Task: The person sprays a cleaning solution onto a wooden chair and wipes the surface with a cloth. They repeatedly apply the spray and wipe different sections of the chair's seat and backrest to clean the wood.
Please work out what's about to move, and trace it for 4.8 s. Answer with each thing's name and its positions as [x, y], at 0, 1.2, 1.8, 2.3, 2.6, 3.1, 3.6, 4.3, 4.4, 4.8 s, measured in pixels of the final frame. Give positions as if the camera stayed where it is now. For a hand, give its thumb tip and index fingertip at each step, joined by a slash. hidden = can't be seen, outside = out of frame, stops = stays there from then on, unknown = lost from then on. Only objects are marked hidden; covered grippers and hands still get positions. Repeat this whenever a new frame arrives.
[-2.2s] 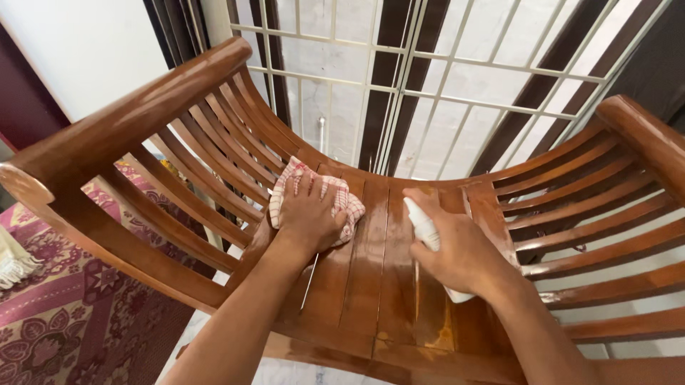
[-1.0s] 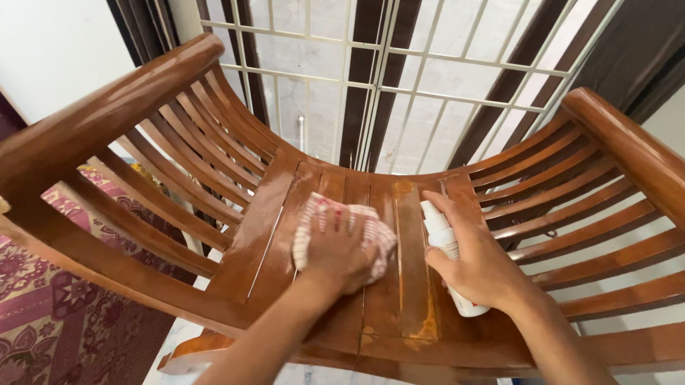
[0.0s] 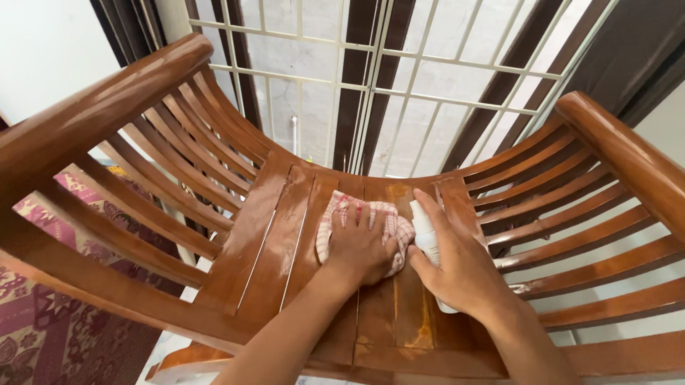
red and white checked cloth: [364, 230] [360, 211] [420, 222] [412, 234] [443, 220] [438, 255] [442, 229] [429, 226] [421, 233] [443, 234]
white spray bottle: [432, 256] [492, 265] [493, 241] [521, 233] [523, 232] [522, 236] [522, 234] [518, 234] stops
left hand: [392, 241]/[377, 209] [387, 222]/[373, 192] [456, 235]/[442, 202] [442, 246]/[429, 213] [477, 224]/[461, 192] [475, 269]/[458, 229] [478, 241]/[463, 205] [459, 235]/[443, 203] [450, 241]/[435, 208] [475, 242]/[463, 209]
right hand: [413, 250]/[421, 191] [469, 248]/[496, 194] [474, 231]/[485, 178] [497, 228]/[500, 175] [495, 225]/[504, 173] [492, 224]/[500, 181] [493, 228]/[502, 185] [490, 227]/[495, 177] [491, 227]/[496, 177] [488, 230]/[490, 181]

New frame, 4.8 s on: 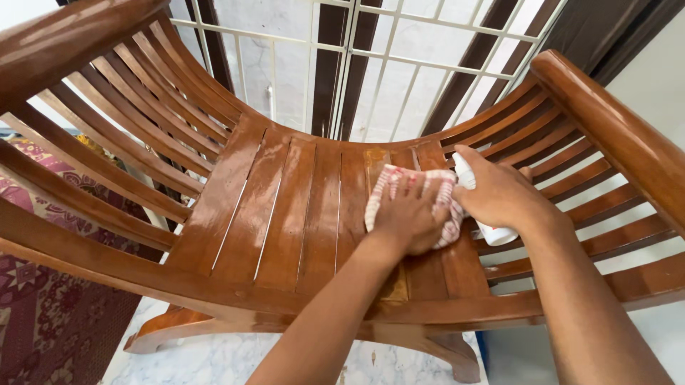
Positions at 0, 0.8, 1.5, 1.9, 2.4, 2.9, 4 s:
red and white checked cloth: [414, 201] [362, 206] [324, 201] [260, 202] [249, 178] [253, 208] [194, 207]
white spray bottle: [482, 199] [454, 202] [436, 211] [433, 212] [429, 216] [429, 218] [441, 215]
left hand: [444, 207]/[434, 176] [386, 217]/[375, 186] [348, 213]/[340, 181] [294, 216]/[283, 181] [282, 190]/[272, 159] [286, 223]/[273, 187] [238, 232]/[219, 190]
right hand: [455, 193]/[458, 146] [431, 193]/[440, 148] [419, 205]/[422, 159] [416, 208]/[420, 162] [408, 208]/[414, 161] [410, 213]/[411, 166] [412, 214]/[422, 166]

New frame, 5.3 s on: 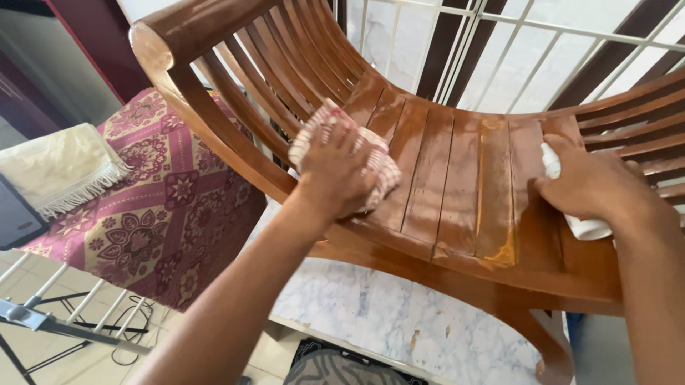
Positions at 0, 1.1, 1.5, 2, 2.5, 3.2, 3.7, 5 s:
red and white checked cloth: [344, 153] [364, 187] [360, 165] [409, 209] [333, 165] [343, 168] [388, 184] [427, 207]
white spray bottle: [570, 191] [579, 224] [566, 225] [566, 227] [569, 228] [572, 232] [571, 233] [625, 240]
left hand: [375, 173]/[368, 139] [396, 210]/[389, 175] [392, 178]/[384, 142] [442, 223]/[432, 188] [369, 181]/[360, 145] [372, 187]/[362, 152] [420, 199]/[414, 165] [458, 227]/[448, 189]
right hand: [534, 185]/[553, 136] [544, 210]/[562, 152] [537, 211]/[552, 158] [532, 213]/[545, 155] [539, 215]/[555, 158] [543, 219]/[562, 165] [541, 219]/[554, 162] [588, 226]/[603, 164]

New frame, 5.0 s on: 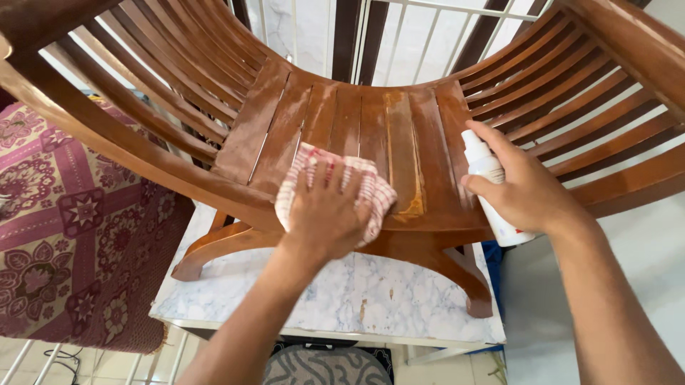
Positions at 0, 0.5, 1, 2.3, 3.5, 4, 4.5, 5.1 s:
red and white checked cloth: [335, 190] [364, 164] [419, 188] [434, 195] [441, 167] [453, 202] [420, 185] [416, 177]
white spray bottle: [496, 188] [495, 187] [514, 183] [562, 177] [554, 177] [552, 176] stops
left hand: [366, 204]/[352, 169] [388, 174]/[380, 144] [448, 202]/[438, 168] [464, 208]/[451, 170] [473, 163]/[463, 130] [493, 208]/[470, 170] [453, 189]/[430, 157] [447, 183]/[431, 148]
right hand: [466, 182]/[471, 125] [467, 182]/[471, 124] [481, 176]/[487, 118] [526, 171]/[536, 106] [524, 175]/[525, 107] [520, 176]/[525, 105] [520, 171]/[526, 102] [518, 170]/[523, 100]

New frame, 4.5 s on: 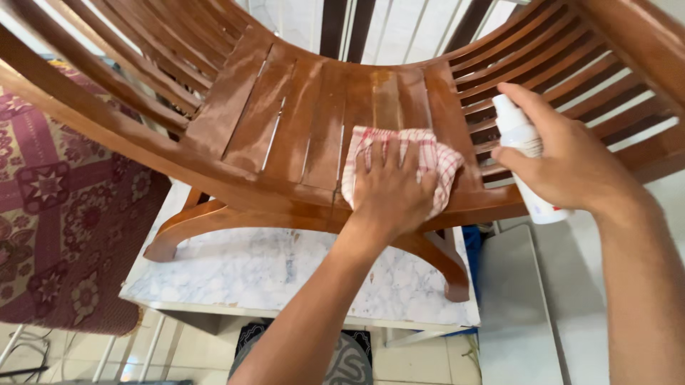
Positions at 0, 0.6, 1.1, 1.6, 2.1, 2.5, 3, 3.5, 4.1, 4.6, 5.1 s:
red and white checked cloth: [399, 168] [396, 159] [383, 197] [227, 160] [258, 157] [257, 172] [191, 138] [143, 91] [116, 72] [140, 107] [67, 46]
white spray bottle: [528, 159] [526, 157] [478, 192] [453, 193] [426, 201] [421, 204] [419, 208] [321, 211] [318, 212] [312, 205] [314, 202]
left hand: [432, 172]/[411, 140] [426, 166]/[412, 131] [414, 225]/[410, 177] [275, 187]/[246, 148] [303, 172]/[293, 154] [292, 205]/[275, 158] [231, 155]/[204, 113] [184, 100]/[166, 56] [179, 101]/[164, 60] [181, 134]/[171, 92] [123, 73]/[102, 26]
right hand: [498, 155]/[507, 84] [495, 153]/[504, 82] [447, 183]/[456, 119] [425, 186]/[434, 122] [403, 188]/[424, 128] [397, 189]/[417, 132] [395, 198]/[414, 134] [298, 202]/[305, 139] [292, 203]/[297, 142] [290, 198]/[294, 135] [291, 193]/[298, 131]

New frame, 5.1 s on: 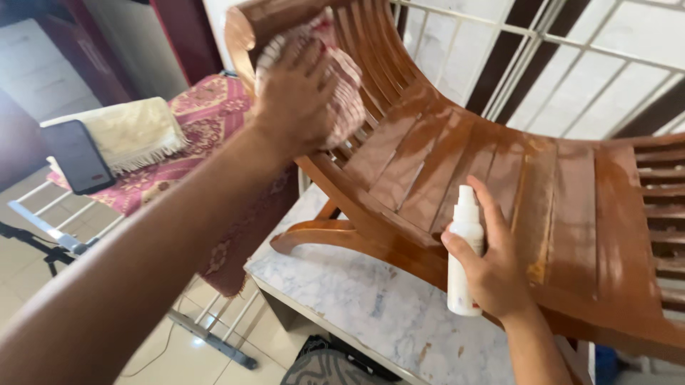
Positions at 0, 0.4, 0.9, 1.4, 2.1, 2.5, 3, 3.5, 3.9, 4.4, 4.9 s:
red and white checked cloth: [310, 79] [324, 117] [327, 133] [310, 85] [304, 84] [324, 136] [309, 93] [334, 105] [320, 102] [325, 86] [328, 111]
white spray bottle: [466, 252] [425, 214] [395, 162] [397, 165] [399, 168] [397, 171] [396, 170] [395, 172] [394, 174] stops
left hand: [339, 103]/[335, 67] [346, 138]/[344, 103] [351, 153]/[346, 119] [330, 114]/[328, 75] [331, 113]/[326, 71] [349, 168]/[348, 130] [321, 121]/[321, 79] [364, 130]/[358, 90] [345, 131]/[348, 95] [360, 99]/[352, 83] [361, 131]/[368, 111]
right hand: [446, 236]/[469, 180] [406, 199]/[433, 142] [383, 144]/[401, 94] [386, 150]/[398, 107] [386, 153]/[399, 109] [383, 154]/[398, 110] [382, 155]/[396, 111] [382, 157]/[396, 113] [380, 157]/[393, 114] [379, 160]/[393, 116] [375, 161]/[390, 117]

